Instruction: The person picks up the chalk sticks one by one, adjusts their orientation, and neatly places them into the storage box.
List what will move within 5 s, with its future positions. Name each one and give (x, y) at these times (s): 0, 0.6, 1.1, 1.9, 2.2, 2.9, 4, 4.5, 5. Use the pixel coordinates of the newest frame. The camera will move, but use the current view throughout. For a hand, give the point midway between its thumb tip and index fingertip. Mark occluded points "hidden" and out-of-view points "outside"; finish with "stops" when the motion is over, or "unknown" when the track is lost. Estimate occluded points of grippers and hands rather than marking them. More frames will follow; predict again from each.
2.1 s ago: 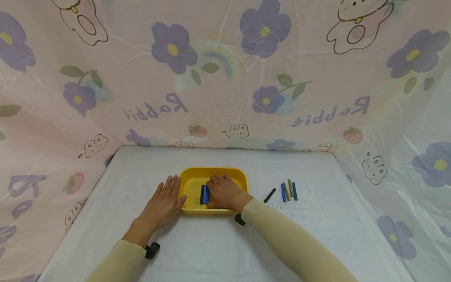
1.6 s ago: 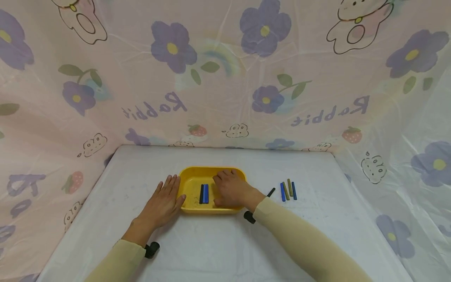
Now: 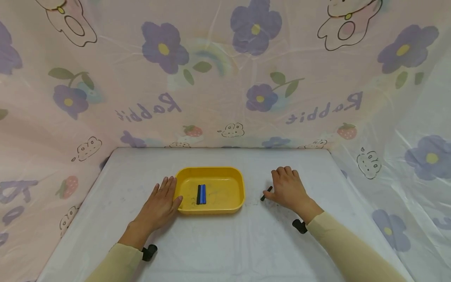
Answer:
black chalk stick: (266, 193) (266, 193) (265, 193) (264, 191) (263, 188) (247, 178) (212, 189) (209, 192) (208, 193)
right hand: (272, 186) (272, 198) (271, 198) (269, 194) (268, 192) (251, 182) (216, 192) (211, 196) (210, 197)

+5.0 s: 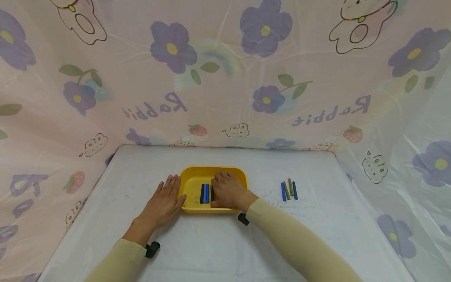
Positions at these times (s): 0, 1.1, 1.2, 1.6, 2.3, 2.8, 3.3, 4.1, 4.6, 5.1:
right hand: (214, 196) (212, 197) (212, 197) (212, 197) (214, 195) (237, 190) (269, 184) (287, 192) stops

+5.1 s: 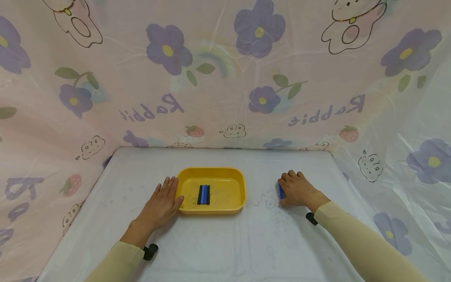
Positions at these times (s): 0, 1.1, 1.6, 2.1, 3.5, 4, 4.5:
blue chalk stick: (281, 191) (258, 179) (231, 182) (220, 190) (211, 194) stops
right hand: (283, 194) (263, 182) (235, 184) (223, 191) (214, 198) stops

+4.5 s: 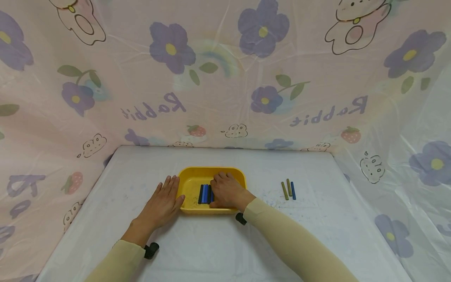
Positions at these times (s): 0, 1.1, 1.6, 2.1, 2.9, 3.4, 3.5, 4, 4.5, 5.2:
right hand: (213, 198) (222, 197) (221, 198) (218, 198) (214, 198) (214, 198) (214, 198) (215, 198) (215, 198) (228, 187)

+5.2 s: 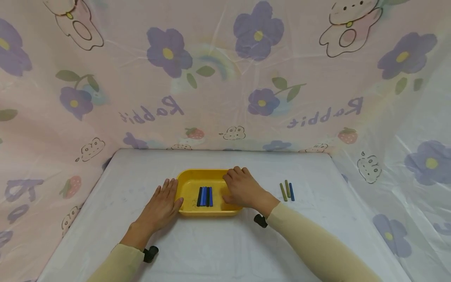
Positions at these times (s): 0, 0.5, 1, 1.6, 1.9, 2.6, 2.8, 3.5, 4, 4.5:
olive yellow chalk stick: (283, 192) (283, 192) (283, 192) (283, 191) (283, 191) (283, 192) (283, 192) (280, 187) (276, 184) (267, 180)
right hand: (226, 189) (263, 181) (284, 188) (289, 192) (289, 194) (286, 194) (286, 194) (283, 189) (281, 185) (272, 182)

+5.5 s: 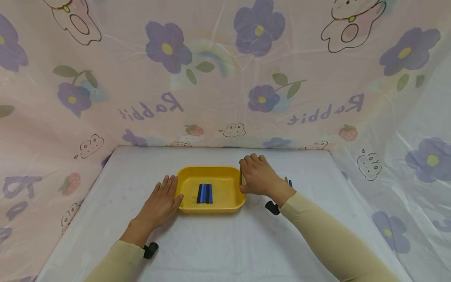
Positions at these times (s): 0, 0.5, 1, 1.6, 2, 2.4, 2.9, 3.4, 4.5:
olive yellow chalk stick: (241, 175) (224, 183) (218, 189) (215, 192) stops
right hand: (244, 179) (227, 185) (219, 191) (217, 196) (215, 196) (214, 196) (214, 196) (214, 196) (230, 182)

